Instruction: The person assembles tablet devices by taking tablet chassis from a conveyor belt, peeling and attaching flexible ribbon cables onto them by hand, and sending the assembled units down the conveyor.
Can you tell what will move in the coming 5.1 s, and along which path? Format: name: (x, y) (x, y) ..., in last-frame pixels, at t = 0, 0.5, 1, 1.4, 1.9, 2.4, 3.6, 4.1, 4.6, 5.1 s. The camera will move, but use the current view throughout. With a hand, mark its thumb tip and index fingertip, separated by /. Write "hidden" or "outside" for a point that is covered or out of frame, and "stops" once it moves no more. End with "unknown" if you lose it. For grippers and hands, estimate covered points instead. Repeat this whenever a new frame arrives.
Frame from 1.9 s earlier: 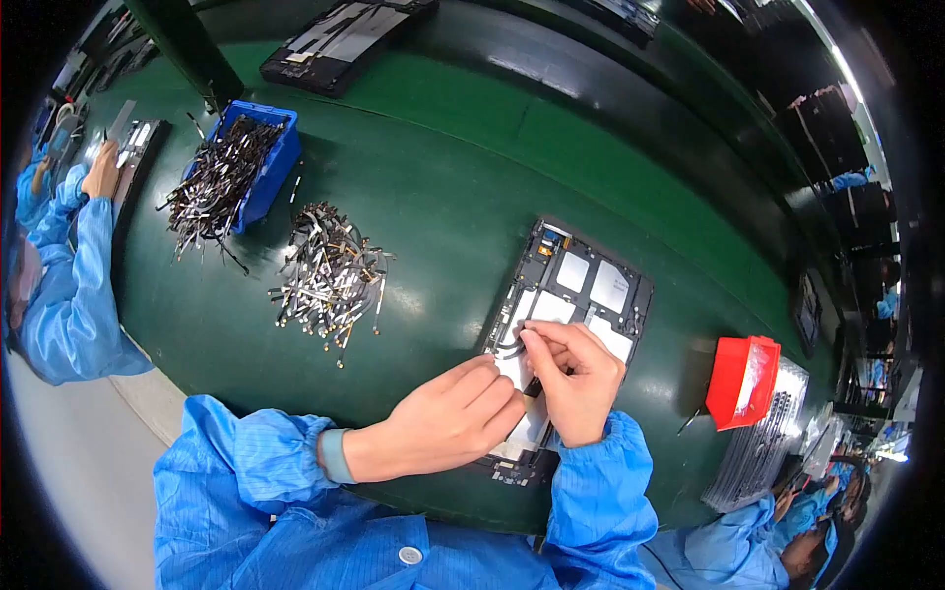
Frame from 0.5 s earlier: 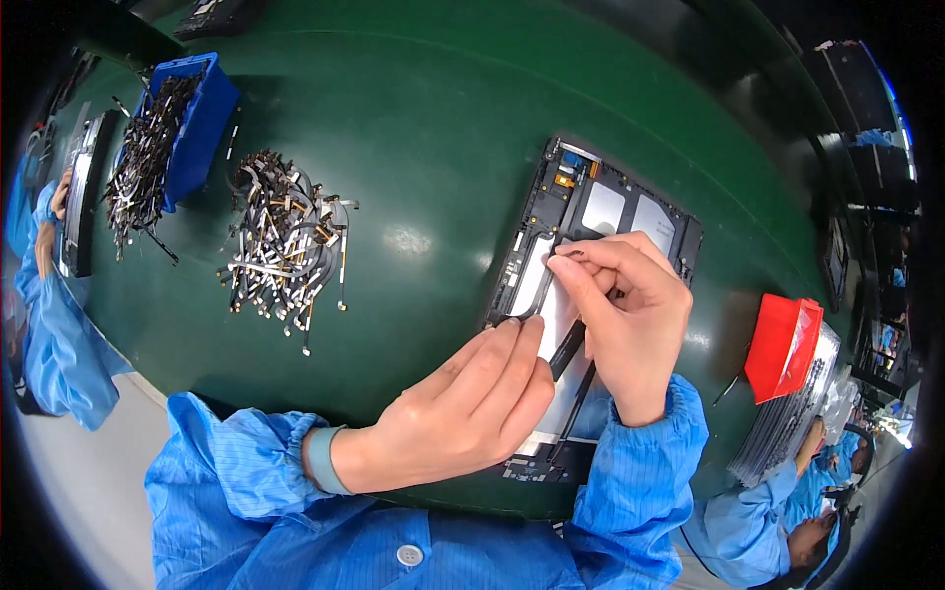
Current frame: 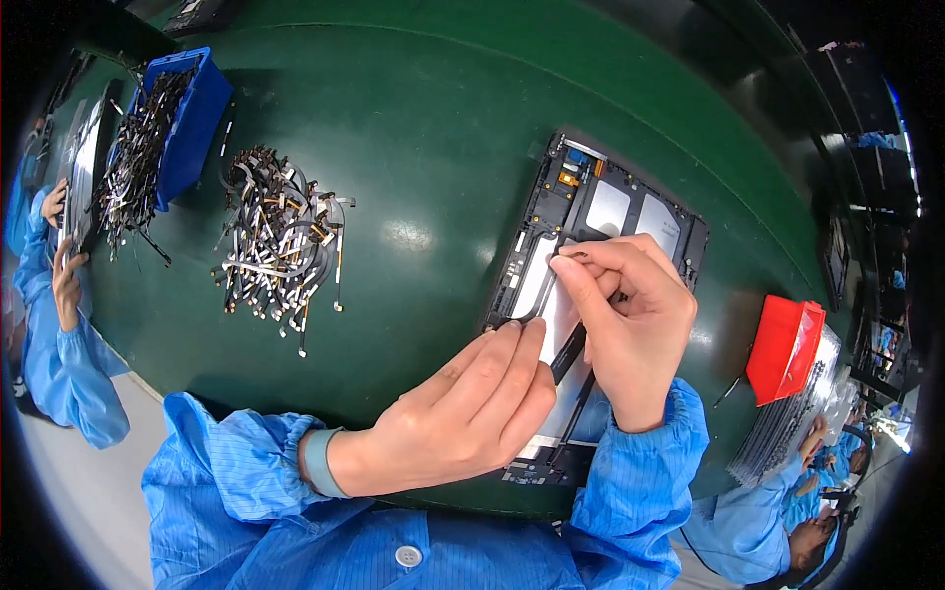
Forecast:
open black tablet chassis: (594, 307) (594, 307) (594, 307) (594, 307) (594, 307) (594, 307) (588, 55) outside stops
left hand: (524, 384)/(519, 367) (524, 385)/(520, 358) (449, 390)/(464, 338) (449, 361)/(481, 333) (461, 373)/(480, 337) (500, 378)/(509, 316) (261, 309)/(261, 292) (287, 354)/(282, 336) (277, 373)/(271, 356) (402, 444)/(434, 414)
right hand: (566, 268)/(571, 253) (565, 321)/(559, 288) (631, 283)/(631, 247) (594, 297)/(591, 271) (567, 337)/(567, 304) (590, 328)/(594, 294) (604, 204)/(653, 135) (263, 155)/(233, 152) (273, 163)/(248, 156) (425, 385)/(418, 345)

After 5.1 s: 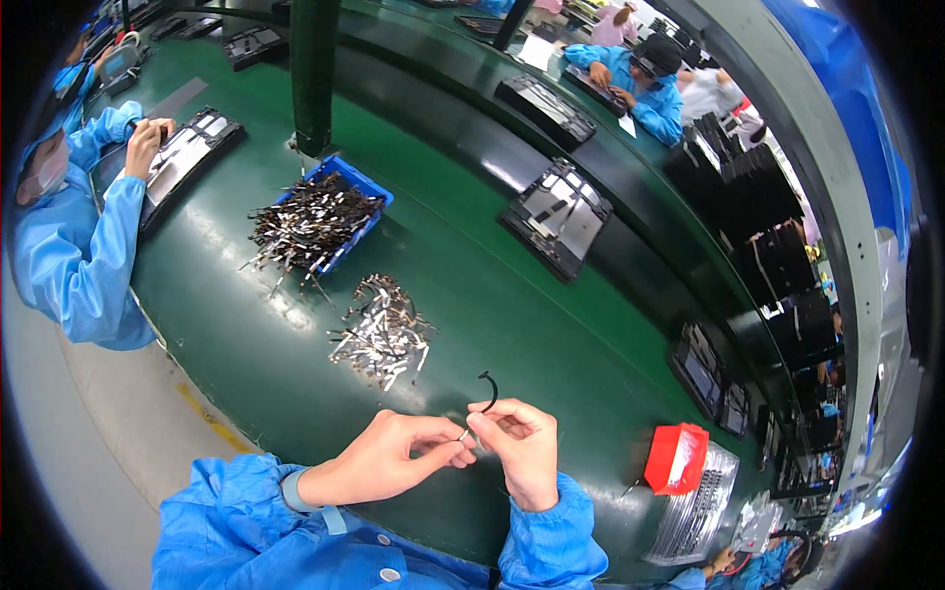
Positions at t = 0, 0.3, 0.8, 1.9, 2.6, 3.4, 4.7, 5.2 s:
open black tablet chassis: (698, 369) (698, 369) (698, 369) (698, 369) (668, 339) (555, 416) (522, 455) (522, 455)
curved black ribbon cable: (489, 401) (491, 455) (503, 486) (495, 436) (501, 443) (478, 393) (507, 434) (507, 437)
left hand: (458, 444)/(469, 438) (480, 481)/(485, 469) (484, 510)/(496, 496) (460, 457)/(473, 454) (468, 456)/(479, 450) (459, 429)/(470, 431) (445, 490)/(455, 461) (446, 469)/(470, 448)
right hand: (472, 419)/(471, 401) (482, 480)/(492, 462) (502, 502)/(514, 488) (697, 420)/(702, 415) (667, 359)/(683, 379) (608, 369)/(600, 340) (489, 444)/(493, 431) (490, 445)/(498, 427)

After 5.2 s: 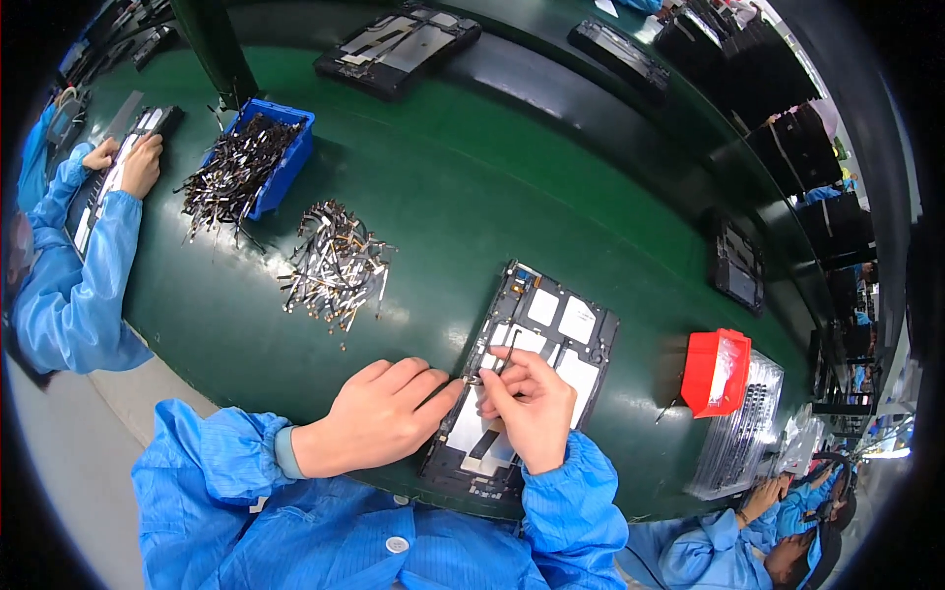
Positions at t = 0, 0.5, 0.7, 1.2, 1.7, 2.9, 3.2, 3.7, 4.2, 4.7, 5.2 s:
open black tablet chassis: (523, 386) (523, 386) (523, 386) (523, 386) (523, 386) (523, 386) (523, 386) (529, 384) (532, 322) (520, 115) (453, 53)
left hand: (432, 410)/(455, 382) (428, 402)/(453, 381) (428, 415)/(451, 392) (470, 434)/(474, 417) (483, 442)/(476, 406) (489, 439)/(476, 410) (489, 440)/(482, 403) (462, 461)/(469, 404) (431, 404)/(427, 338) (410, 445)/(417, 400) (380, 395)/(384, 349)
right hand: (482, 374)/(490, 351) (479, 379)/(486, 355) (478, 380)/(486, 356) (499, 366)/(501, 354) (503, 365)/(500, 356) (513, 339)/(518, 331) (505, 377)/(507, 349) (580, 406)/(604, 368) (595, 373)/(638, 330) (574, 142)/(597, 123) (417, 309)/(412, 292)

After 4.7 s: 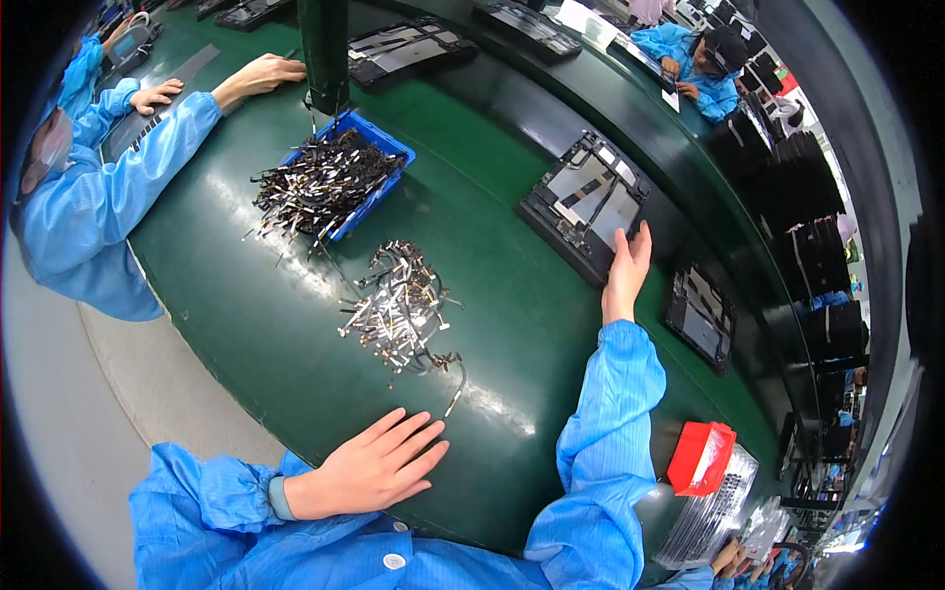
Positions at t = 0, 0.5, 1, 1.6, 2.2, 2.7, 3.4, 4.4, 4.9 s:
open black tablet chassis: (586, 206) (579, 153) stops
open black tablet chassis: (700, 314) (700, 314) (700, 314) (700, 314) (700, 314) (700, 314) (700, 314) (621, 267) (558, 376)
curved black ribbon cable: (455, 369) (447, 362) (479, 337) (510, 253) (522, 449) (540, 462) (559, 455) (554, 504) (552, 524)
left hand: (426, 483)/(443, 444) (410, 434)/(427, 394) (414, 402)/(424, 357) (414, 401)/(426, 365) (479, 470)/(491, 457) (501, 495)/(523, 474) (507, 477)/(550, 453) (644, 303)/(658, 296) (519, 526)/(534, 527)
right hand: (621, 236)/(642, 222) (458, 362)/(458, 346) (507, 316)/(504, 296) (535, 257)/(542, 220) (540, 425)/(529, 396) (525, 491)/(540, 480) (649, 470)/(647, 468) (695, 309)/(683, 309) (654, 355)/(668, 340)

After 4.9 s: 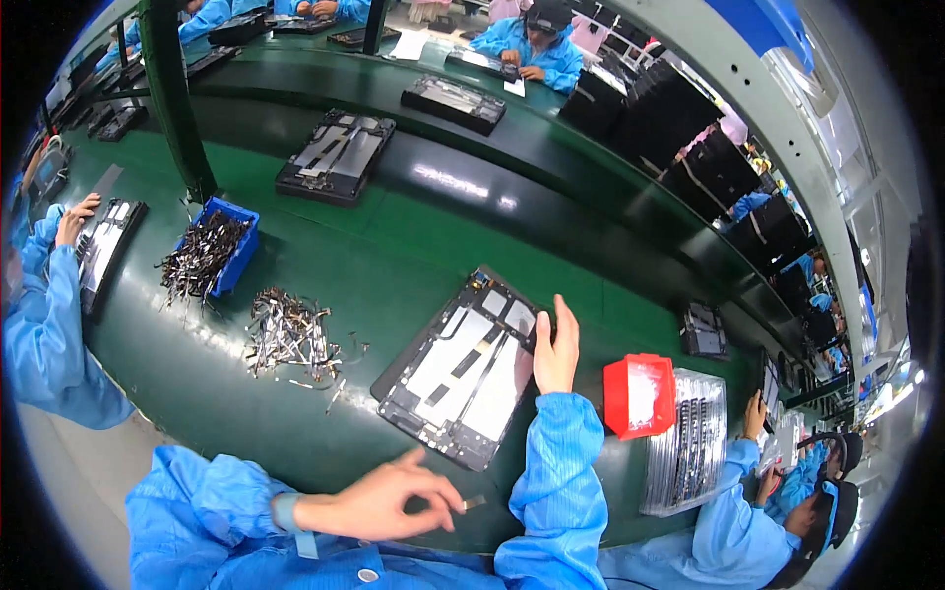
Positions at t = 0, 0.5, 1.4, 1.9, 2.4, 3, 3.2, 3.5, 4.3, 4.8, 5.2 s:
open black tablet chassis: (464, 369) (454, 412) (455, 428) (455, 428) (455, 428) (455, 428) (455, 428) (455, 428) (455, 428) (455, 428) (443, 422)
curved black ribbon cable: (472, 503) (435, 494) (431, 415) (420, 408) stops
left hand: (434, 509)/(450, 507) (407, 508)/(422, 500) (365, 454)/(371, 435) (371, 445)/(387, 428) (381, 470)/(393, 453) (411, 463)/(414, 443) (413, 466)/(414, 444) (416, 466)/(413, 443) (419, 468)/(412, 444) (413, 474)/(419, 441) (400, 493)/(394, 438)
right hand: (542, 316)/(557, 299) (493, 454)/(529, 420) (425, 431)/(427, 397) (418, 428)/(422, 384) (416, 430)/(420, 381) (429, 411)/(428, 397) (427, 410)/(426, 396) (430, 397)/(434, 388) (431, 395)/(437, 386) (439, 417)/(434, 387) (501, 470)/(532, 431)

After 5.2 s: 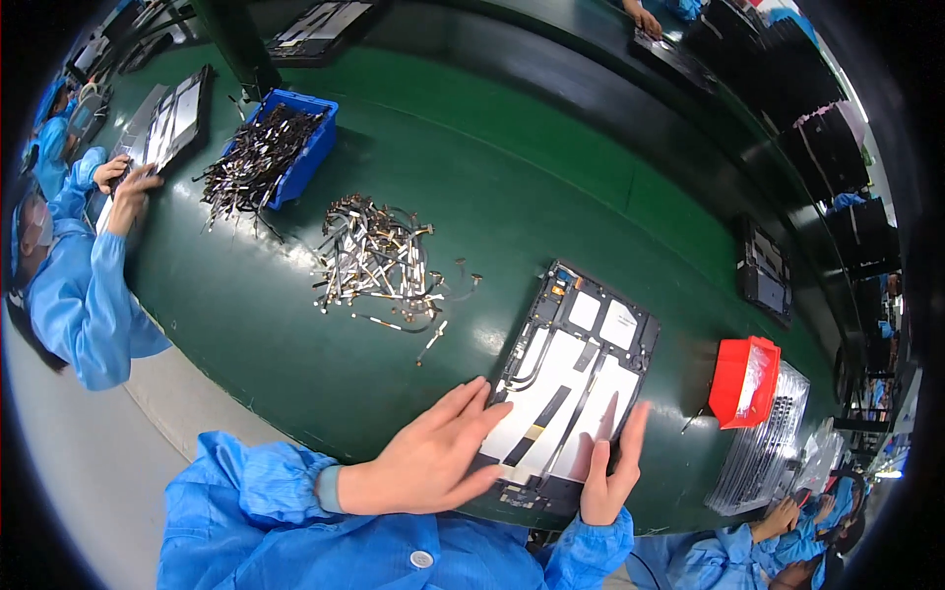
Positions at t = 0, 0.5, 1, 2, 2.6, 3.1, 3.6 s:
open black tablet chassis: (567, 388) (627, 186) (665, 94) stops
curved black ribbon cable: hidden hidden (499, 252) (544, 385) (545, 429) (570, 391) (571, 368)
left hand: (497, 466)/(504, 401) (464, 290)/(474, 268) (488, 252)/(482, 242) (508, 408)/(526, 405) (529, 445)/(541, 435) (527, 439)/(559, 411) (533, 388)/(549, 391)
right hand: (603, 441)/(646, 402) (670, 198)/(698, 188) (504, 297)/(504, 257) (563, 370)/(561, 349) (550, 433)/(559, 419) (561, 423)/(574, 414) (748, 403)/(755, 394)

